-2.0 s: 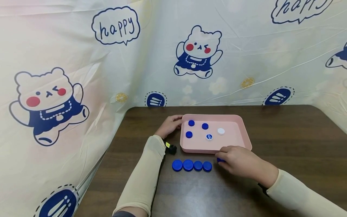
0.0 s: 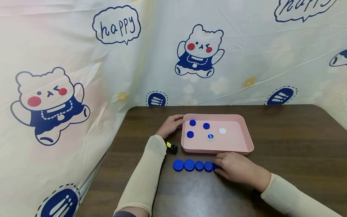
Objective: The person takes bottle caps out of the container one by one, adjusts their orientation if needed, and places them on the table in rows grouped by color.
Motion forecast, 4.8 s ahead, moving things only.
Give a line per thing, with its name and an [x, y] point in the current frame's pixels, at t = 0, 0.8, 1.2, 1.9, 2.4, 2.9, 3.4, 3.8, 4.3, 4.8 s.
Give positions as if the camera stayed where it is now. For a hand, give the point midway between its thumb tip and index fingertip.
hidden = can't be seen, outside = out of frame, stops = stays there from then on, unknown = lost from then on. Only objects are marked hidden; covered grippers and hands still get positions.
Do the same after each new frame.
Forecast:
right hand: [209, 168] [209, 170] [208, 169] [211, 160] [209, 145] [204, 137] [204, 131] [201, 128] stops

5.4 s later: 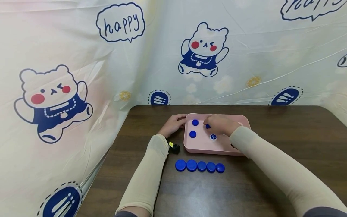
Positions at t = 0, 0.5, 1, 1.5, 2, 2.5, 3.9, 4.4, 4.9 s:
blue bottle cap: [208, 126] [208, 126] [208, 126] [208, 126] [209, 126] [210, 129] [214, 136] [216, 139] [217, 140]
right hand: [200, 128] [200, 128] [200, 128] [200, 127] [201, 128] [202, 132] [207, 137] [209, 139] [210, 141]

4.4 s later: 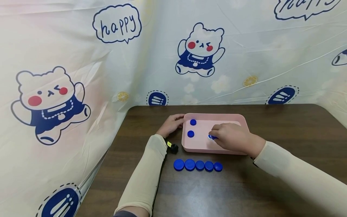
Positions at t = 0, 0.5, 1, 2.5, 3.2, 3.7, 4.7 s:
blue bottle cap: [214, 137] [215, 139] [218, 144] [227, 154] [228, 160] [227, 163] [227, 165]
right hand: [207, 138] [207, 140] [211, 146] [220, 156] [220, 163] [220, 166] [219, 167]

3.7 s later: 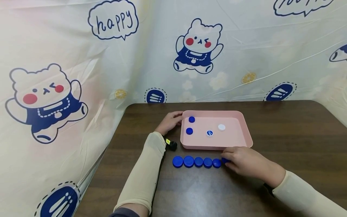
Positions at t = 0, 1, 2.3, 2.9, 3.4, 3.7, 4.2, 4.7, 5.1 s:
right hand: [219, 163] [218, 164] [218, 166] [217, 166] [218, 162] [217, 158] [211, 149] [198, 139] [192, 134]

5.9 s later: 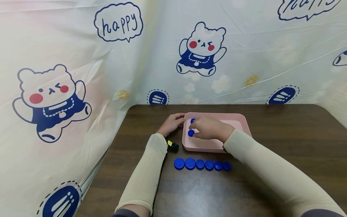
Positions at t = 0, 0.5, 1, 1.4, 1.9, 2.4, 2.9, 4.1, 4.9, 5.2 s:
blue bottle cap: [191, 133] [191, 133] [191, 133] [190, 133] [191, 132] [196, 129] [202, 130] [215, 133] [225, 139] [227, 143]
right hand: [186, 134] [185, 134] [185, 135] [185, 135] [185, 134] [187, 132] [194, 133] [209, 136] [217, 142] [220, 146]

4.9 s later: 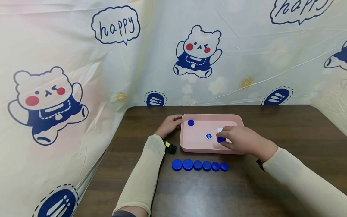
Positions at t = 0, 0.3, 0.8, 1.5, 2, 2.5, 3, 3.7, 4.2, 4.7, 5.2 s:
blue bottle cap: [221, 139] [224, 144] [228, 146] [233, 152] [234, 158] [234, 162] [233, 165] stops
right hand: [214, 143] [217, 147] [221, 149] [227, 155] [227, 160] [228, 165] [227, 167] [227, 169] [227, 169] [228, 167] [228, 157]

